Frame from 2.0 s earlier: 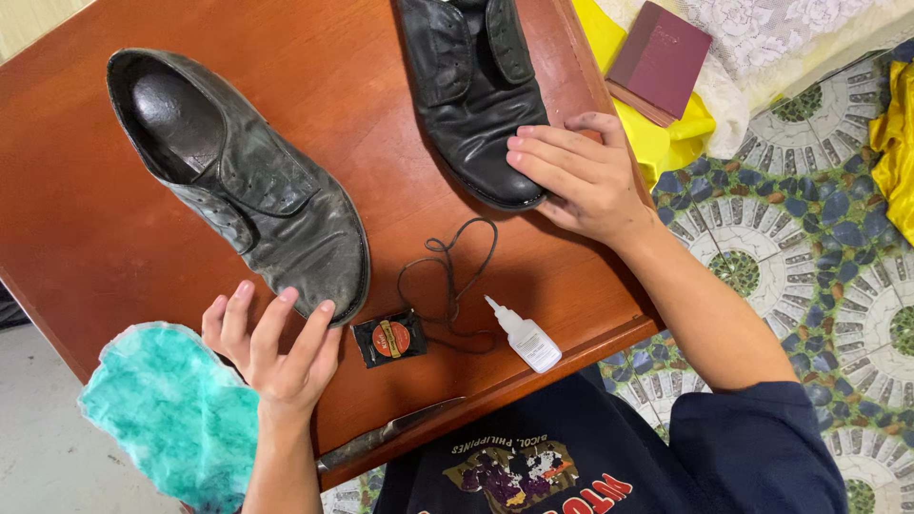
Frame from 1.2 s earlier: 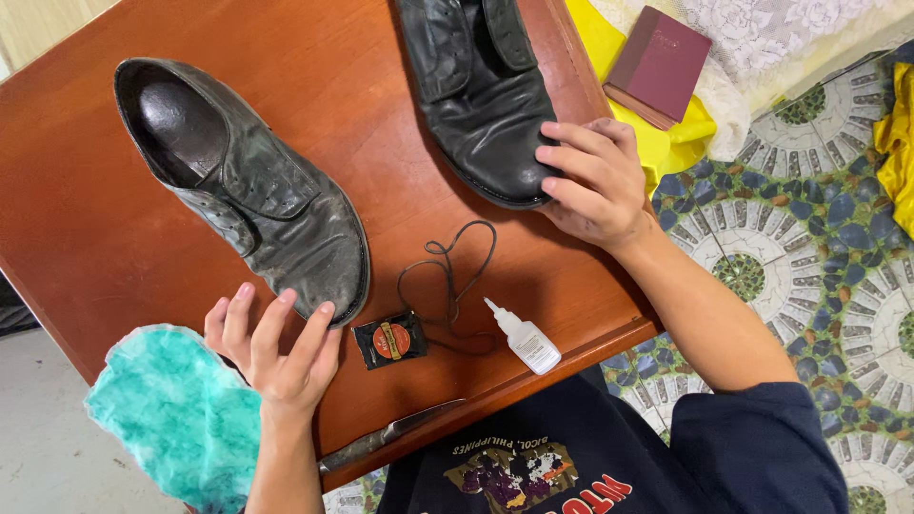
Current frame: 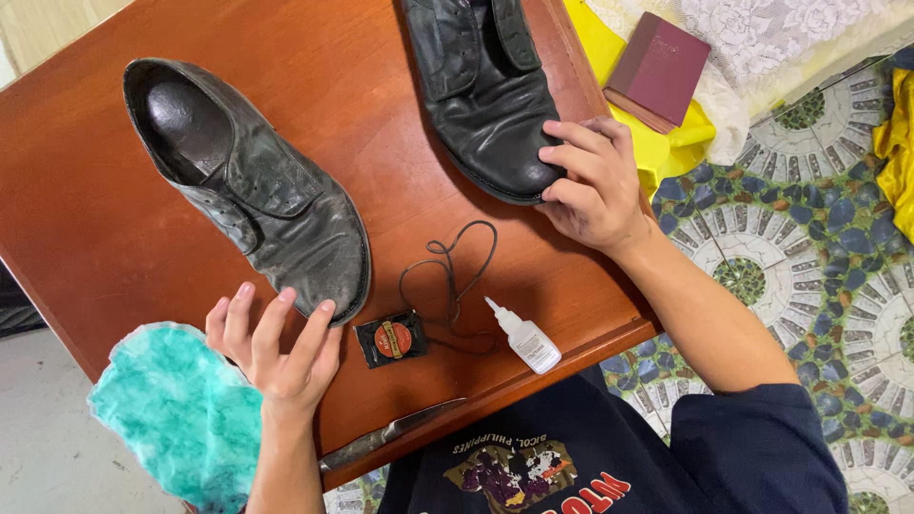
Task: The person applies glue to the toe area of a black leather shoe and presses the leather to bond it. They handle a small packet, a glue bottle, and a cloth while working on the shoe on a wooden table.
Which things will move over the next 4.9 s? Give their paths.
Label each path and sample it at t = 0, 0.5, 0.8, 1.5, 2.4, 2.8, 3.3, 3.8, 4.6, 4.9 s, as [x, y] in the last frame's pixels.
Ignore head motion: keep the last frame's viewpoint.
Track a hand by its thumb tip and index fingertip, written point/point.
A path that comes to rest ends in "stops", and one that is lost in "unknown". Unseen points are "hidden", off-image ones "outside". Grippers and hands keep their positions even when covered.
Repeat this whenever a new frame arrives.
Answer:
dusty black leather shoe: [250, 191] [250, 191] [250, 191] [250, 191] [250, 191] [251, 195] [278, 194] [291, 199] [301, 213] [267, 209]
polished black leather shoe: [483, 80] [485, 82] [482, 82] [478, 88] [484, 70] [469, 109] [417, 116] stops
left hand: [330, 315]/[332, 308] [329, 313]/[331, 310] [330, 316]/[330, 309] [329, 315]/[330, 309] [328, 314]/[329, 309] [336, 316]/[333, 306] [361, 289]/[363, 282] [356, 290]/[354, 269] [356, 296]/[368, 280] [346, 284]/[359, 270]
right hand: [526, 185]/[551, 185] [522, 190]/[574, 187] [526, 183]/[553, 169] [519, 188]/[552, 178] [535, 172]/[568, 178] [529, 198]/[555, 186] [411, 270]/[381, 235] [407, 260]/[383, 248] [421, 288]/[400, 287] [400, 272]/[386, 264]

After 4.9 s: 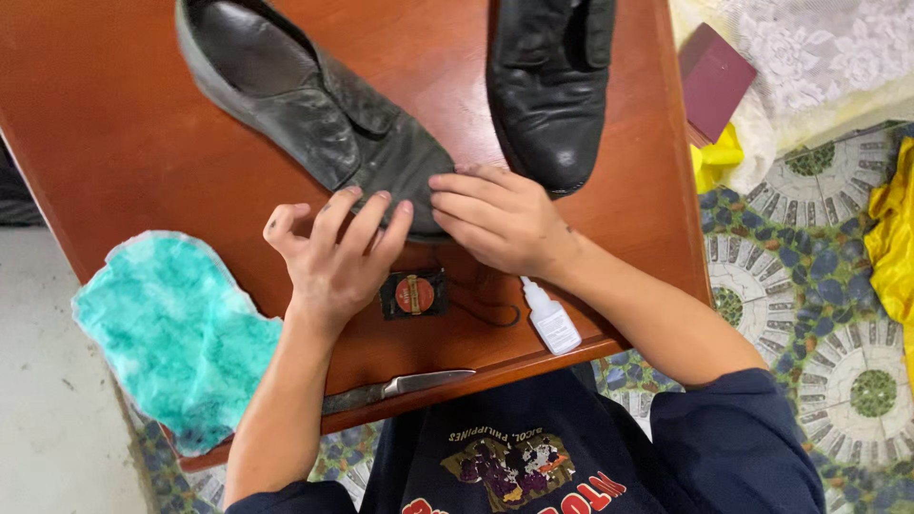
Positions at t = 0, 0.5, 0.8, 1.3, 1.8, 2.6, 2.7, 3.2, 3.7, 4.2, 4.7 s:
dusty black leather shoe: [326, 121] [336, 112] [338, 124] [374, 112] [381, 119] [326, 149] [316, 138] [358, 151] [332, 153] [353, 159] [343, 158]
left hand: [384, 223]/[403, 211] [366, 189]/[392, 170] [384, 192]/[396, 175] [324, 163]/[312, 93] [310, 128]/[264, 42] [270, 206]/[174, 139] [274, 205]/[173, 141] [309, 223]/[253, 186] [270, 215]/[257, 214] [362, 208]/[313, 171] [339, 183]/[310, 180]
right hand: [447, 221]/[437, 210] [458, 201]/[450, 194] [478, 198]/[472, 185] [483, 195]/[512, 168] [496, 183]/[523, 156] [471, 146]/[493, 104] [456, 139]/[487, 105] [398, 207]/[381, 186] [428, 259]/[408, 227] [521, 181]/[522, 140] [412, 234]/[399, 78]

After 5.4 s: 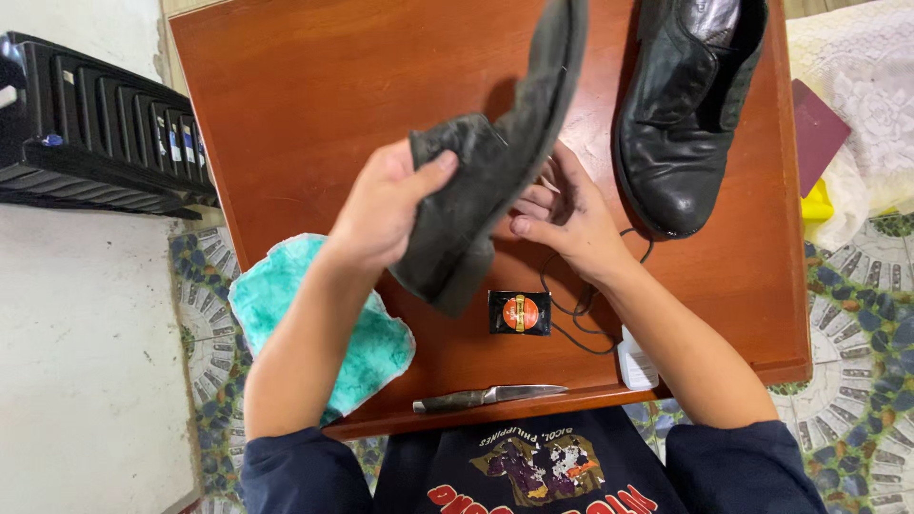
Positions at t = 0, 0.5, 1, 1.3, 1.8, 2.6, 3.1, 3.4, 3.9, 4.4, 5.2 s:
dusty black leather shoe: [493, 164] [507, 168] [511, 169] [521, 166] [529, 173] [525, 174] [527, 165] [523, 163] [537, 175] [517, 177] [526, 204]
left hand: [450, 157]/[473, 149] [470, 164]/[491, 156] [473, 162]/[493, 157] [479, 162]/[500, 153] [493, 202]/[505, 190] [499, 180]/[510, 177] [501, 169]/[514, 165] [498, 167]/[514, 159] [506, 198]/[509, 183] [476, 209]/[472, 200] [500, 230]/[484, 225]
right hand: [517, 227]/[538, 136] [518, 217]/[534, 151] [525, 218]/[546, 147] [529, 219]/[551, 149] [525, 237]/[550, 170] [531, 231]/[546, 163] [530, 223]/[550, 156] [528, 222]/[548, 148] [523, 244]/[529, 189] [584, 230]/[624, 108] [571, 253]/[573, 158]

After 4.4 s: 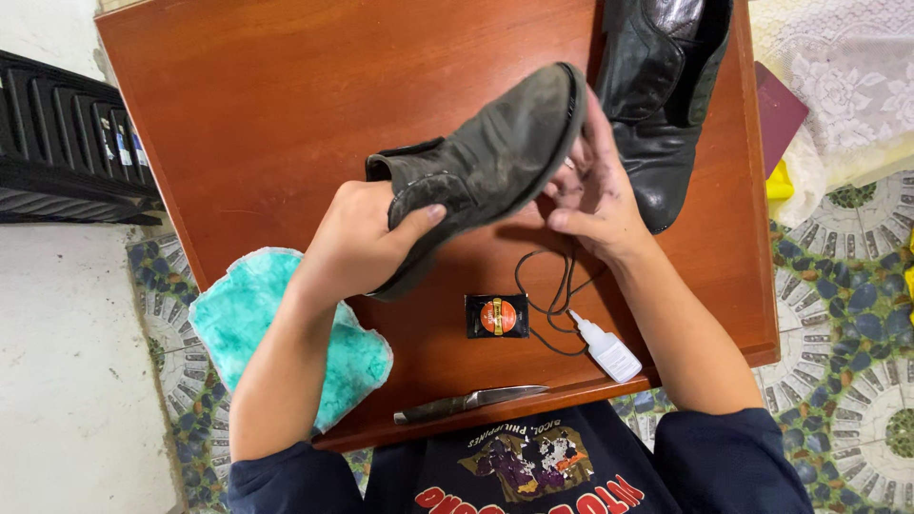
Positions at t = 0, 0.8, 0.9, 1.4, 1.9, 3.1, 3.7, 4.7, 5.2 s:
dusty black leather shoe: [478, 174] [489, 201] [489, 202] [492, 205] [491, 198] [473, 186] [469, 154] [429, 142] [445, 132]
left hand: [438, 211]/[433, 201] [464, 231]/[448, 227] [465, 228]/[457, 219] [468, 222]/[463, 214] [472, 214]/[462, 205] [538, 298]/[538, 230] [542, 276]/[529, 242] [446, 251]/[454, 238] [482, 314]/[493, 290]
right hand: [550, 224]/[582, 96] [539, 247]/[536, 149] [541, 242]/[537, 151] [546, 248]/[551, 152] [549, 243]/[554, 147] [519, 237]/[583, 150] [533, 227]/[589, 201] [498, 258]/[488, 233] [645, 311]/[654, 305]

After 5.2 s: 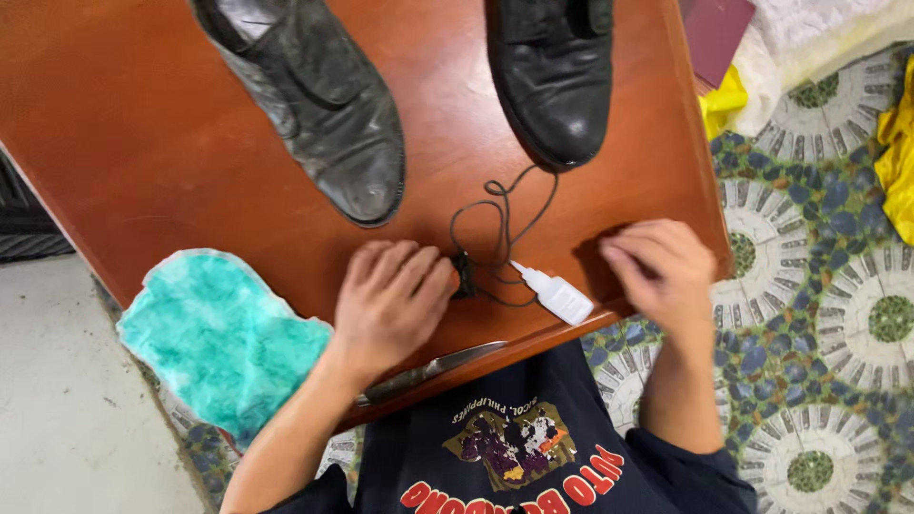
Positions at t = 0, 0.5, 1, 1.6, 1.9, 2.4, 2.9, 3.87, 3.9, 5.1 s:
dusty black leather shoe: [314, 93] [314, 93] [314, 93] [314, 93] [314, 93] [314, 93] [314, 93] [337, 95] [340, 94] [365, 89]
small black packet with orange label: [457, 276] [475, 272] [515, 259] [508, 281] [478, 233] [459, 209] [452, 224] [397, 268] [392, 263] [363, 266]
left hand: [438, 286]/[441, 258] [471, 273]/[467, 260] [525, 253]/[529, 241] [504, 269]/[504, 266] [464, 222]/[465, 227] [441, 216]/[443, 229] [438, 221]/[445, 237] [407, 278]/[398, 280] [400, 273]/[389, 277] [352, 263]/[402, 196]
right hand: [605, 247]/[613, 239] [574, 265]/[581, 245] [537, 246]/[540, 236] [523, 261]/[518, 255] [493, 246]/[486, 232] [461, 229]/[464, 235] [447, 204]/[458, 213] [432, 226]/[414, 184] [425, 218]/[404, 177] [439, 180]/[416, 160]

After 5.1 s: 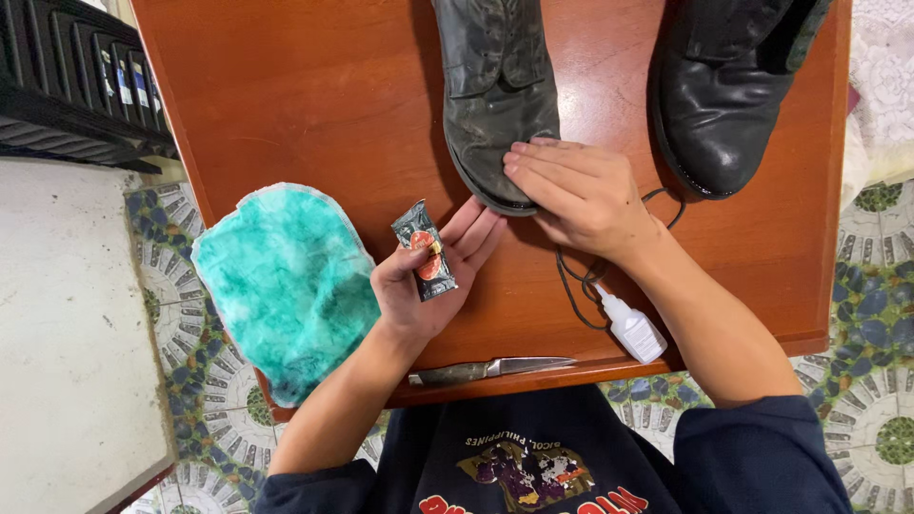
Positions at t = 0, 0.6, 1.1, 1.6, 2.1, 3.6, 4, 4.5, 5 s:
dusty black leather shoe: [497, 86] [497, 90] [495, 91] [495, 89] [492, 93] [479, 104] [483, 106] [493, 108] [496, 106]
small black packet with orange label: [424, 253] [415, 243] [483, 256] stops
left hand: [420, 247]/[480, 195] [426, 246]/[429, 214] [490, 230]/[500, 198] [492, 218]/[504, 196] [485, 216]/[499, 196] [468, 234]/[475, 208] [460, 213]/[475, 198] [463, 219]/[473, 204] [478, 235]/[484, 205]
right hand: [524, 192]/[513, 166] [528, 198]/[509, 177] [522, 197]/[507, 176] [519, 209]/[508, 180] [520, 218]/[503, 184] [516, 179]/[500, 167] [506, 185]/[493, 174] [510, 193]/[495, 178] [512, 193]/[500, 176]

